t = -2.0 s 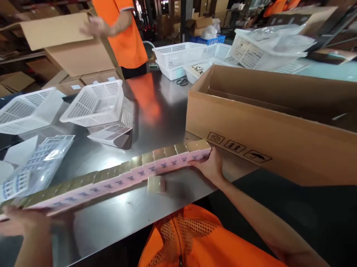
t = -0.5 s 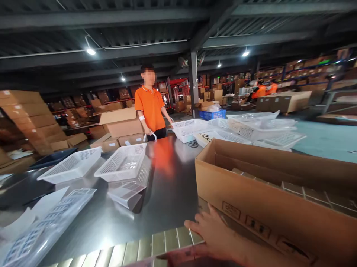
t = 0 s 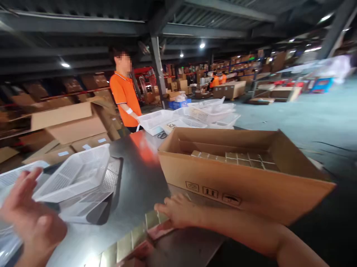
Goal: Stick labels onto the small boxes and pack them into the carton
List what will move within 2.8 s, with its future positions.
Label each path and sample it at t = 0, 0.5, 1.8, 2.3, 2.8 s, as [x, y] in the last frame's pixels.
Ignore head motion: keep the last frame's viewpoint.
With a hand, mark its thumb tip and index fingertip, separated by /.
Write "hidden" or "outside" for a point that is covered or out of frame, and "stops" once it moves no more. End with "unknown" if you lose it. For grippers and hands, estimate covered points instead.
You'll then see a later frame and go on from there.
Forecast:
bunch of small pink and gold boxes: [158, 223] [205, 137] hidden hidden hidden
long brown cardboard carton: [237, 171] [239, 180] [217, 164] [218, 168] [217, 170]
right hand: [157, 235]/[158, 211] [202, 128]/[198, 126] unknown

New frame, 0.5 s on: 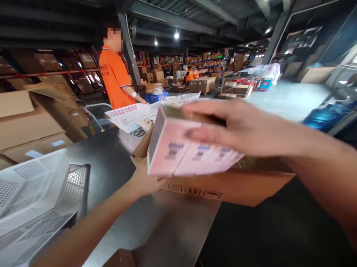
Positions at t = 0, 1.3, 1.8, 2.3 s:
long brown cardboard carton: [218, 174] [197, 160] [198, 165] [197, 167]
left hand: [169, 169]/[165, 166] [165, 176]/[163, 177] [167, 178]/[163, 179] [167, 175]/[166, 170]

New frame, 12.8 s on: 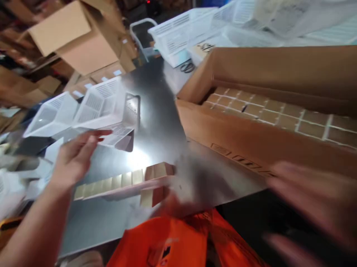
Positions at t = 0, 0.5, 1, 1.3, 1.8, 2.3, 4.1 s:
small pink and gold box: [151, 174] [142, 173] outside outside outside [355, 114] hidden

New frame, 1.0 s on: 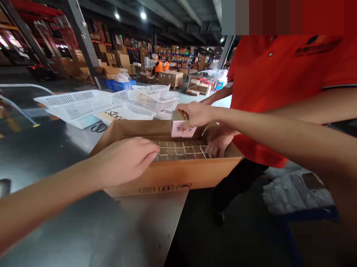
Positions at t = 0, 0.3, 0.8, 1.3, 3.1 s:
small pink and gold box: [178, 125] [189, 132] [194, 137] [192, 137] hidden
right hand: [183, 129]/[178, 115] [192, 135]/[188, 126] [200, 138]/[194, 128] [206, 138]/[198, 130] unknown

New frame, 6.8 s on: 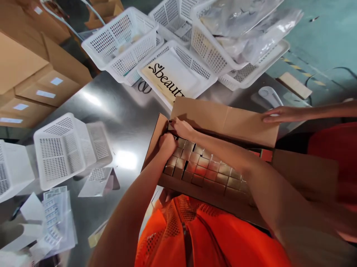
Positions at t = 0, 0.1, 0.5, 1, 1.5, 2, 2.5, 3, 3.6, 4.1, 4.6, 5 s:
left hand: [176, 140]/[172, 138] [176, 141]/[171, 138] [176, 142]/[175, 136] [175, 141]/[172, 137] [176, 142]/[173, 137] [185, 145]/[185, 138] [189, 155]/[187, 144] [188, 155]/[188, 143] [192, 154]/[194, 142] [192, 152]/[193, 140] stops
right hand: [171, 132]/[170, 126] [175, 131]/[173, 123] [185, 140]/[182, 134] [181, 133]/[180, 126] [183, 132]/[181, 130] [193, 141]/[189, 132] [194, 137]/[191, 132] [193, 138]/[191, 131] unknown

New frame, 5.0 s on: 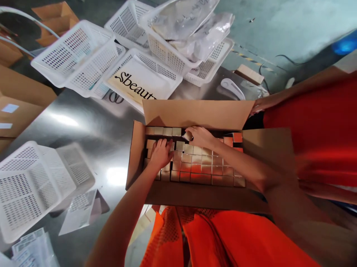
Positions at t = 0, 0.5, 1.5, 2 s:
left hand: [173, 151]/[172, 140] [162, 148]/[157, 139] [143, 177]/[140, 168] [144, 179]/[142, 172]
right hand: [190, 140]/[187, 132] [186, 135]/[189, 135] [150, 145]/[151, 140] unknown

